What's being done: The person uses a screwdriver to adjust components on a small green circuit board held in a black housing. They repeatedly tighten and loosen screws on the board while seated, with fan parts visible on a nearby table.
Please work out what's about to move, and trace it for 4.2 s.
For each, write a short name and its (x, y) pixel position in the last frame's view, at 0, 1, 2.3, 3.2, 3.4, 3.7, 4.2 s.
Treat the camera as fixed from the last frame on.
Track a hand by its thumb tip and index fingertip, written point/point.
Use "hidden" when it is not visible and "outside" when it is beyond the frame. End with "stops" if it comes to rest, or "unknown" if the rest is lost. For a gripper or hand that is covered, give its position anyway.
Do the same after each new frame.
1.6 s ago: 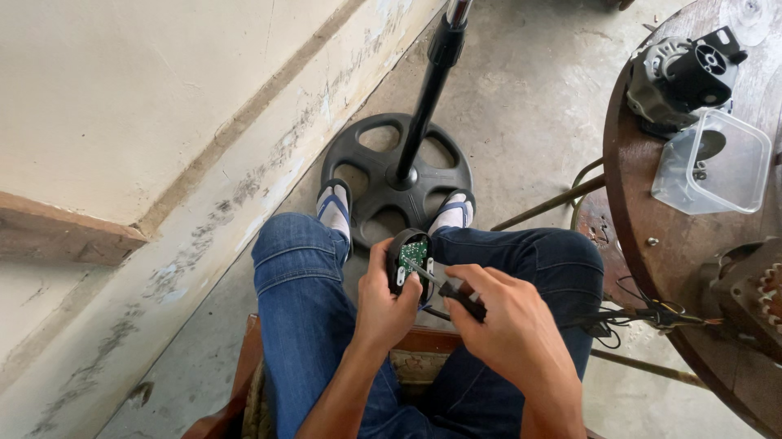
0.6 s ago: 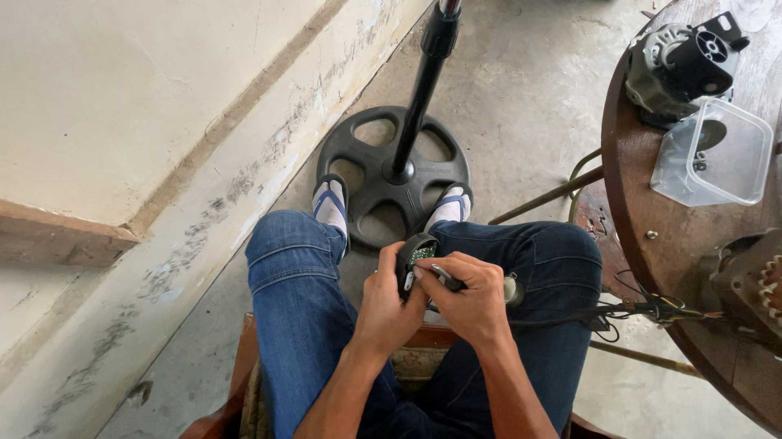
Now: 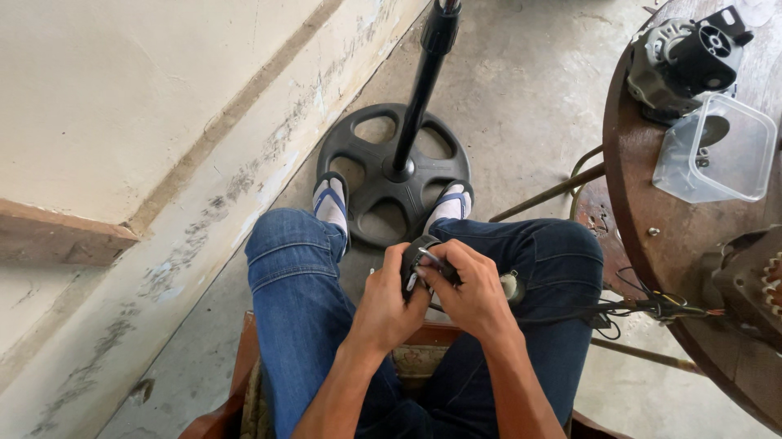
black-handled screwdriver: (442, 267) (444, 262) (448, 250) (449, 261) (472, 254) (480, 270) (436, 283)
left hand: (421, 280)/(414, 244) (419, 276)/(413, 244) (421, 279)/(421, 246) (422, 283)/(421, 248) (417, 276)/(414, 245) (410, 276)/(405, 244) (421, 275)/(398, 240)
right hand: (420, 267)/(426, 257) (429, 262)/(435, 257) (440, 246)/(449, 240) (434, 243)/(445, 239) (455, 238)/(458, 236) (452, 259)/(454, 255) (410, 282)/(410, 272)

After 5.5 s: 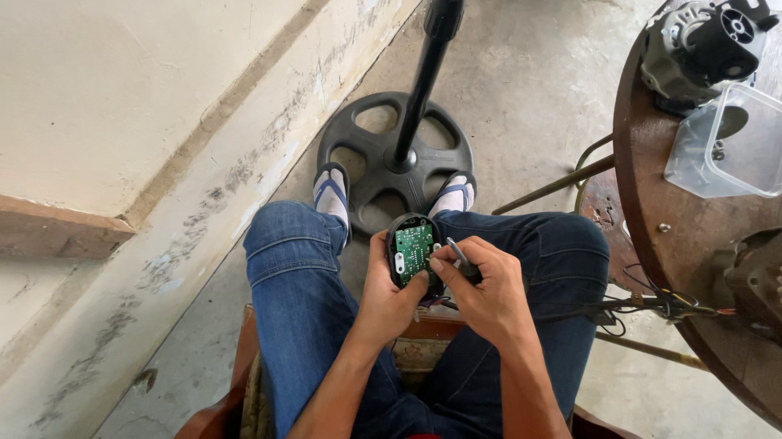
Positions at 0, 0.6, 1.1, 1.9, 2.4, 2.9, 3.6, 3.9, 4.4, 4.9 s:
black-handled screwdriver: (463, 261) (436, 268) (432, 271) (416, 277) (414, 279) (410, 282) (461, 267) (449, 260) (460, 259) (454, 257)
left hand: (423, 274)/(409, 233) (364, 260)/(404, 230) (370, 260)/(405, 232) (364, 257)/(404, 234) (363, 259)/(402, 234) (363, 255)/(401, 233) (370, 248)/(401, 232) (388, 259)/(403, 231) (392, 254)/(406, 227) (392, 253)/(407, 234)
right hand: (434, 261)/(438, 254) (412, 269)/(413, 261) (412, 273)/(418, 266) (411, 277)/(413, 267) (409, 275)/(410, 261) (400, 268)/(412, 267) (452, 275)/(465, 251) (443, 279)/(448, 249) (466, 272)/(475, 249) (448, 258)/(477, 237)

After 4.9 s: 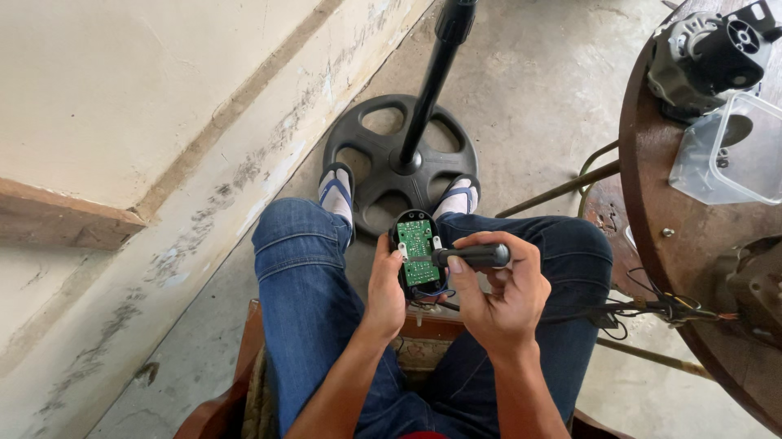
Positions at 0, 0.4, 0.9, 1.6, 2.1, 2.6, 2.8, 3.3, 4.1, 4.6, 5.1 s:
black housing with green circuit board: (418, 254) (419, 254) (419, 256) (419, 254) (419, 254) (412, 252) (407, 247) stops
black-handled screwdriver: (459, 256) (455, 257) (451, 259) (437, 265) (441, 263) (446, 260) (463, 260) (471, 274) (467, 282) stops
left hand: (397, 252)/(412, 233) (397, 252)/(414, 233) (397, 253)/(411, 233) (398, 251)/(414, 236) (397, 250)/(412, 233) (397, 252)/(407, 222) (400, 255)/(391, 206) (397, 254)/(388, 204) (389, 260)/(390, 204) (391, 260)/(393, 206) (395, 263)/(399, 209)
right hand: (454, 256)/(483, 237) (450, 255)/(478, 237) (439, 256)/(479, 235) (433, 271)/(448, 249) (449, 270)/(455, 247) (455, 264)/(469, 249) (486, 259)/(508, 249) (480, 279)/(497, 268) (468, 287)/(483, 276) (468, 288)/(481, 278) (464, 291)/(477, 280)

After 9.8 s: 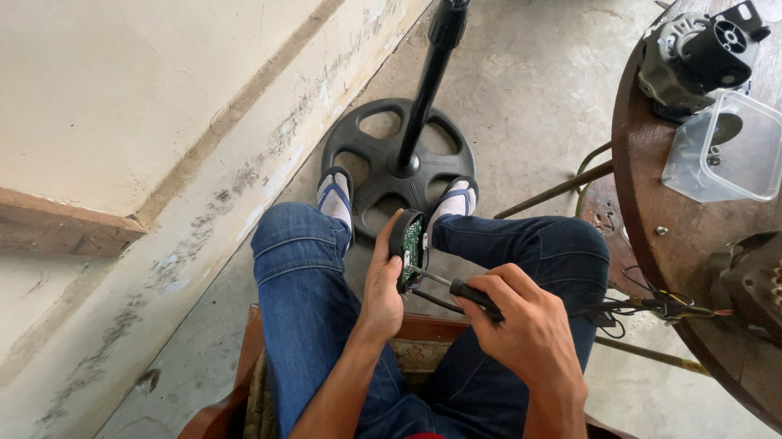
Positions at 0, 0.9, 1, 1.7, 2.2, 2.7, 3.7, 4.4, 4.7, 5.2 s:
black-handled screwdriver: (462, 289) (462, 290) (461, 289) (460, 291) (459, 291) (460, 290) (460, 292) (452, 297) (456, 298) (451, 302)
right hand: (462, 300)/(473, 284) (459, 301)/(472, 285) (459, 302)/(469, 284) (455, 303)/(468, 286) (456, 305)/(470, 285) (456, 302)/(468, 286) (454, 301)/(466, 287) (446, 306)/(461, 292) (453, 307)/(467, 292) (446, 311)/(462, 298)

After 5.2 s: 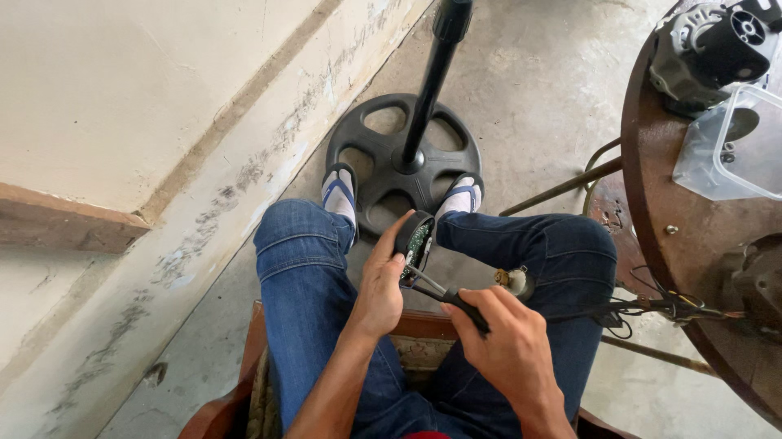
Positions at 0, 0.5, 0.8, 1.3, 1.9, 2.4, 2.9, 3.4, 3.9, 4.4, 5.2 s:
right hand: (449, 308)/(465, 295) (446, 312)/(453, 296) (443, 315)/(452, 295) (442, 309)/(456, 300) (451, 307)/(463, 303) (463, 310)/(476, 297) (456, 314)/(470, 298) (453, 316)/(466, 300) (448, 317)/(461, 302) (447, 315)/(463, 307) (451, 310)/(466, 316)

